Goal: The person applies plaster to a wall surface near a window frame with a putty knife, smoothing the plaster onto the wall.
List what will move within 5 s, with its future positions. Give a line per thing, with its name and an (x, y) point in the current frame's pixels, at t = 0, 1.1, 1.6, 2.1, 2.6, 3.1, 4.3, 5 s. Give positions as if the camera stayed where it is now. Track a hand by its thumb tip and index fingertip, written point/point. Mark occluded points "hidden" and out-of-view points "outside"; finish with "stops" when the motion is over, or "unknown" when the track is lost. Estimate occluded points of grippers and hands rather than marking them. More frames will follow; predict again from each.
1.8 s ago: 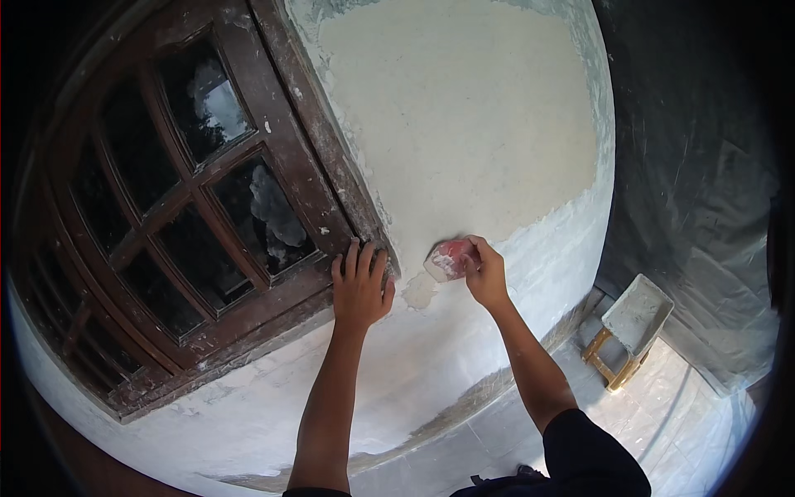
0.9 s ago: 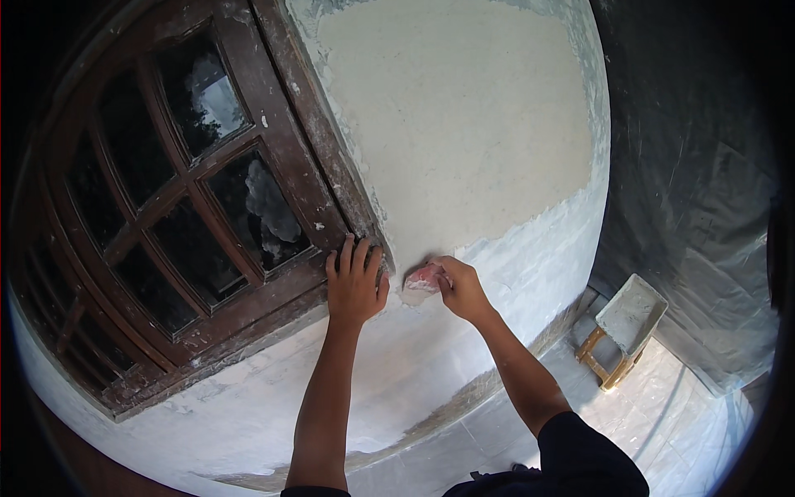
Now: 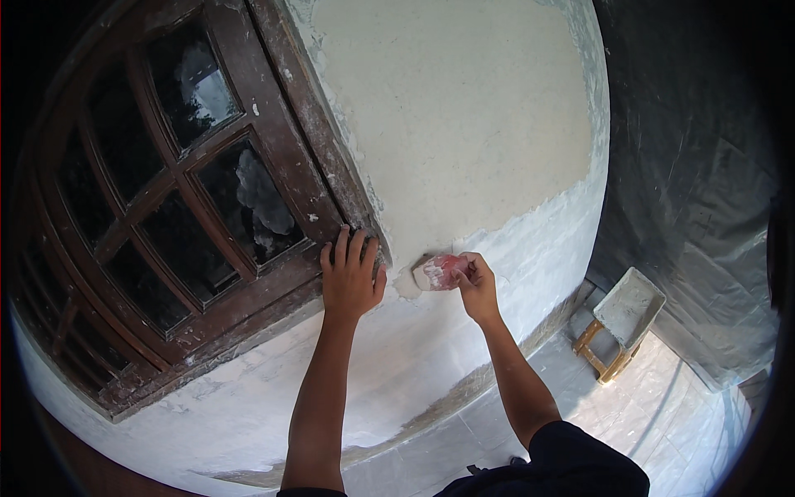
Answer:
red plastic putty scraper: (439, 272) (442, 275) (440, 282) (430, 262) (428, 273) (445, 271) (453, 253) (449, 252)
right hand: (454, 271)/(454, 259) (455, 274)/(455, 262) (454, 283)/(456, 269) (447, 262)/(445, 245) (448, 272)/(445, 256) (459, 272)/(459, 259) (463, 255)/(463, 239) (468, 245)/(466, 228)

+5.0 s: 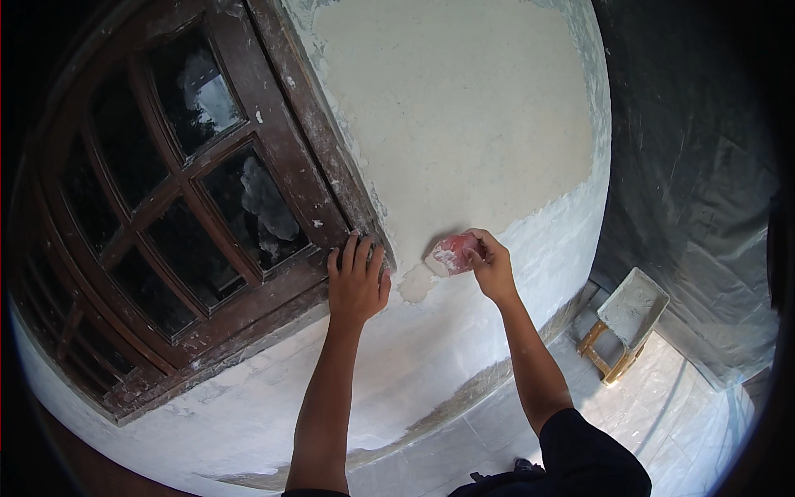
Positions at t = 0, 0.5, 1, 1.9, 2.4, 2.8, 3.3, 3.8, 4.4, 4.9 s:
right hand: (471, 248)/(469, 231) (471, 246)/(470, 229) (466, 249)/(463, 232) (469, 236)/(463, 218) (462, 241)/(455, 225) (469, 239)/(465, 222) (462, 253)/(463, 234) (470, 260)/(476, 243) (473, 260)/(477, 244) (469, 271)/(474, 265)

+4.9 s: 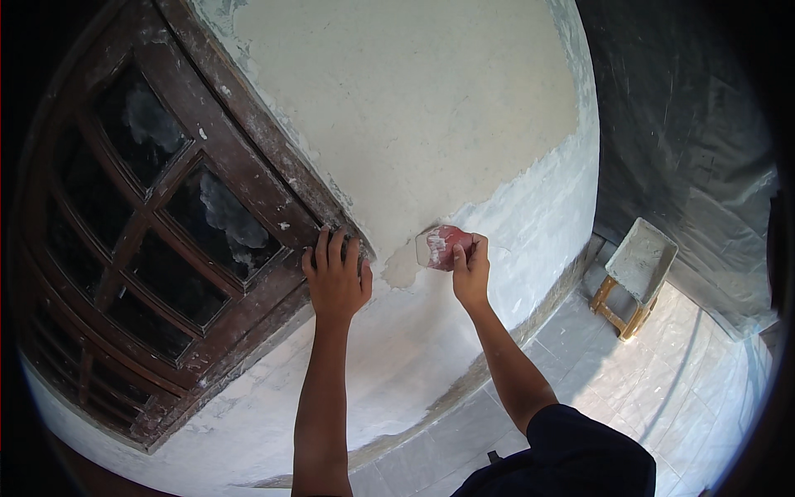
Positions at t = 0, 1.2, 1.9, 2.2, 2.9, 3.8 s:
red plastic putty scraper: (441, 247) (455, 242) (454, 243) (443, 244) (435, 244) (459, 233)
right hand: (458, 247)/(463, 240) (468, 239)/(473, 230) (466, 239)/(470, 230) (459, 241)/(463, 231) (452, 243)/(457, 233) (474, 231)/(479, 222)

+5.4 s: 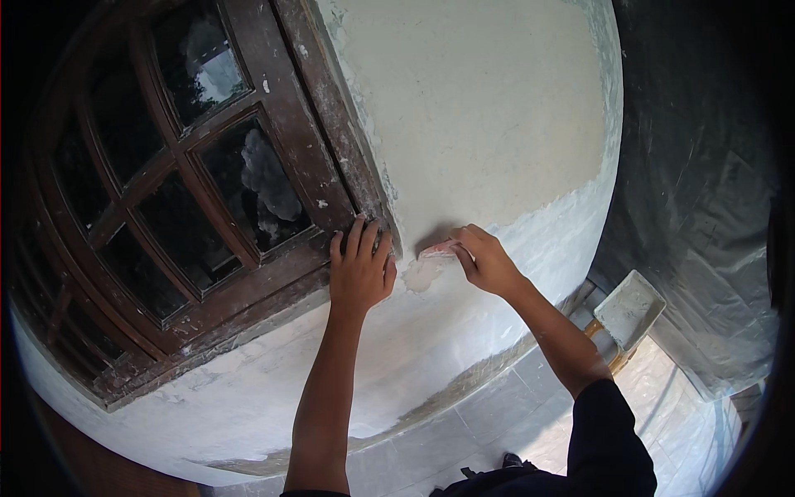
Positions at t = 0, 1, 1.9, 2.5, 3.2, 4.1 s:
red plastic putty scraper: (437, 250) (424, 266) (433, 239) (436, 245) (434, 251) (432, 262)
right hand: (454, 252)/(449, 242) (439, 254)/(428, 255) (447, 240)/(439, 231) (454, 245)/(447, 231) (449, 252)/(443, 240) (456, 257)/(457, 244)

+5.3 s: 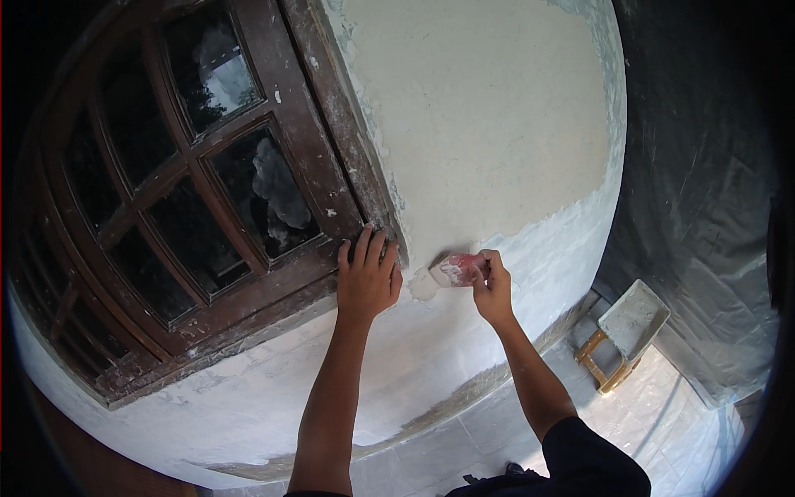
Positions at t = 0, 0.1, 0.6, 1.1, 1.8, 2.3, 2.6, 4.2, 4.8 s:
red plastic putty scraper: (456, 270) (438, 280) (467, 252) (438, 278) (446, 265) (438, 277) (437, 279) (450, 256) (458, 256)
right hand: (467, 269)/(471, 258) (457, 277)/(458, 266) (484, 251)/(485, 243) (456, 272)/(451, 260) (465, 263)/(467, 251) (457, 274)/(459, 262) (454, 277)/(458, 263) (470, 250)/(467, 236) (477, 253)/(477, 241)

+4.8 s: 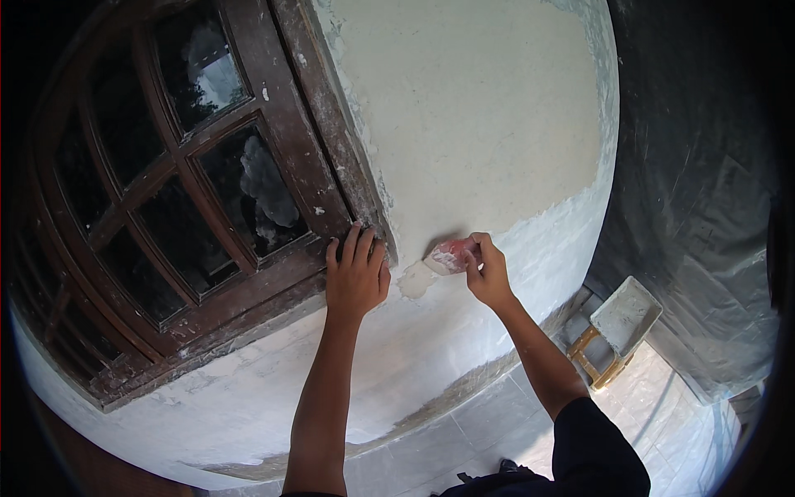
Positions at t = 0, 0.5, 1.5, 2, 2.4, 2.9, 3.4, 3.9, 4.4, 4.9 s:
red plastic putty scraper: (448, 256) (465, 263) (468, 262) (456, 270) (450, 266) (471, 265) (447, 264) (469, 261) (452, 265) (470, 265)
right hand: (468, 252)/(468, 241) (480, 264)/(485, 258) (479, 261)/(483, 256) (473, 269)/(479, 262) (469, 265)/(472, 258) (483, 264)/(488, 257) (466, 263)/(471, 255) (483, 260)/(487, 254) (471, 264)/(477, 258) (481, 263)/(486, 258)

